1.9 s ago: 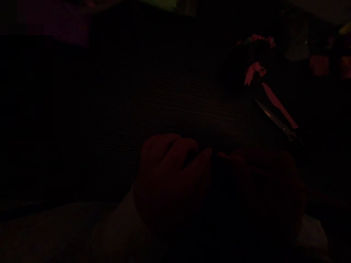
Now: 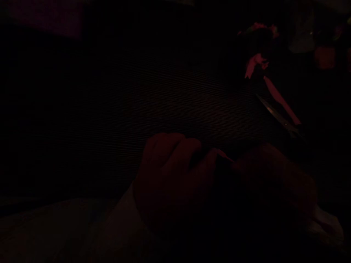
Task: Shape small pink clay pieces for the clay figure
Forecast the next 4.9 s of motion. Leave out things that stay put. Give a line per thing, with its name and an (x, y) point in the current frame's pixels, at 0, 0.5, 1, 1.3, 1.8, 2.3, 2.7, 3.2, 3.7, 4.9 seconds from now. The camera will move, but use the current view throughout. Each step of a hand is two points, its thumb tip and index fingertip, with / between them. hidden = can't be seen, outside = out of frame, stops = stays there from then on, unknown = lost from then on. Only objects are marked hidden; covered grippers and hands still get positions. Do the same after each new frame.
pink clay sculpting tool: (274, 192) (285, 175) (296, 157) (298, 162) (300, 159) (292, 171) (289, 173) (285, 177) (283, 175) (234, 116)
left hand: (212, 166)/(218, 155) (209, 166)/(217, 152) (210, 163)/(208, 150) (206, 157)/(209, 147) (207, 153)/(213, 145) (217, 165)/(211, 156) (208, 168)/(212, 160) (213, 169)/(220, 160) (213, 170)/(220, 159) (214, 168)/(218, 162)

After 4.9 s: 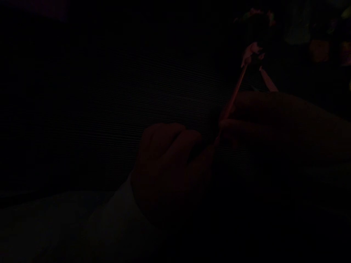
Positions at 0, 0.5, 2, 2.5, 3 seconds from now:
pink clay sculpting tool: (229, 106) (229, 105) hidden (241, 184) (289, 153)

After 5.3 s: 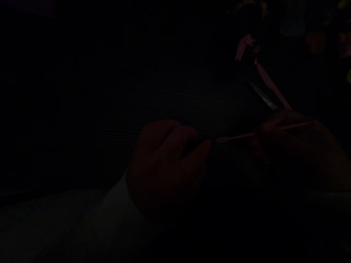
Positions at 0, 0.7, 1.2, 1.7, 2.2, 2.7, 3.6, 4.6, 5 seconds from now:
pink clay sculpting tool: (266, 131) (267, 133) (265, 131) (268, 145) (271, 165) (272, 179) (273, 178) (297, 157) (311, 137)
left hand: (204, 155)/(211, 145) (205, 155)/(211, 146) (205, 156)/(211, 146) (203, 157)/(211, 145) (204, 155)/(209, 145) (206, 156)/(211, 145) (209, 156)/(211, 146) (201, 148)/(206, 131) (203, 141)/(208, 133)

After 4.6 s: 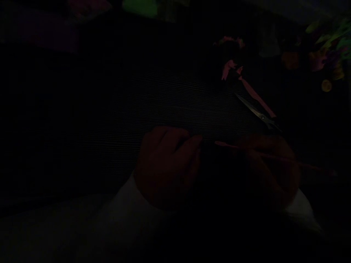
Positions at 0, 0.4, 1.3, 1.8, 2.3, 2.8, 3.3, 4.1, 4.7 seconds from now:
pink clay sculpting tool: (274, 158) (285, 141) (254, 168) (248, 169) (245, 167) (248, 161) (246, 165) (242, 164) (264, 158)
left hand: (197, 153)/(201, 138) (199, 146)/(203, 140) (197, 149)/(202, 138) (195, 146)/(204, 139) (195, 147)/(203, 140) (195, 148)/(204, 140) (195, 148)/(204, 141) (200, 149)/(204, 141) (197, 147)/(203, 136)
right hand: (246, 155)/(241, 149) (267, 135)/(265, 135) (230, 166)/(228, 159) (224, 164)/(218, 160) (221, 163)/(216, 159) (220, 159)/(218, 156) (224, 163)/(218, 158) (227, 164)/(219, 156) (240, 159)/(234, 156)

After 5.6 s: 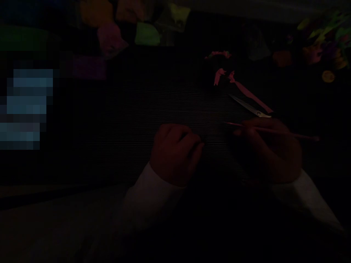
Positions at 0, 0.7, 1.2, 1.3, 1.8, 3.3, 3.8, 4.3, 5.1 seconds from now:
pink clay sculpting tool: (271, 131) (246, 148) (243, 134) (242, 134) (238, 133) (252, 125) (260, 135) (257, 137) (242, 162)
small dark clay piece: hidden (198, 143) (197, 140) (197, 140) (196, 139) (203, 138) (203, 139) (205, 138) (202, 140)
left hand: (200, 145)/(199, 140) (192, 153)/(200, 145) (194, 154)/(202, 144) (194, 154)/(201, 145) (196, 153)/(201, 145) (192, 152)/(200, 140) (195, 149)/(199, 138) (202, 145)/(200, 140) (193, 144)/(197, 136)
right hand: (246, 133)/(243, 125) (223, 151)/(216, 145) (222, 141)/(216, 139) (221, 140)/(215, 138) (217, 140)/(213, 138) (231, 130)/(229, 127) (237, 136)/(232, 135) (233, 140)/(228, 138) (220, 158)/(213, 159)

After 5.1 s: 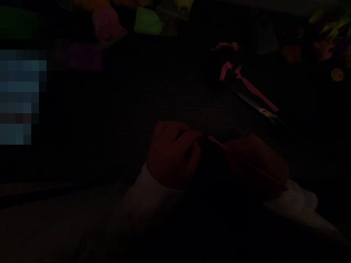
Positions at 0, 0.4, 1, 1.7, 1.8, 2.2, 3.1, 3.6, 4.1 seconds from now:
pink clay sculpting tool: (247, 162) (245, 163) (266, 141) (254, 129) (255, 134) (245, 158) (225, 175) (225, 174) (251, 160)
left hand: (196, 142)/(199, 134) (198, 145)/(204, 136) (198, 147)/(206, 136) (199, 147)/(207, 137) (199, 147)/(207, 137) (200, 147)/(208, 137) (202, 146)/(208, 137) (199, 145)/(206, 134) (200, 148)/(207, 137)
right hand: (223, 158)/(216, 159) (224, 158)/(217, 158) (243, 144)/(238, 140) (233, 135)/(230, 138) (232, 139)/(229, 139) (225, 156)/(221, 154) (225, 171)/(215, 167) (226, 170)/(215, 166) (230, 162)/(223, 157)

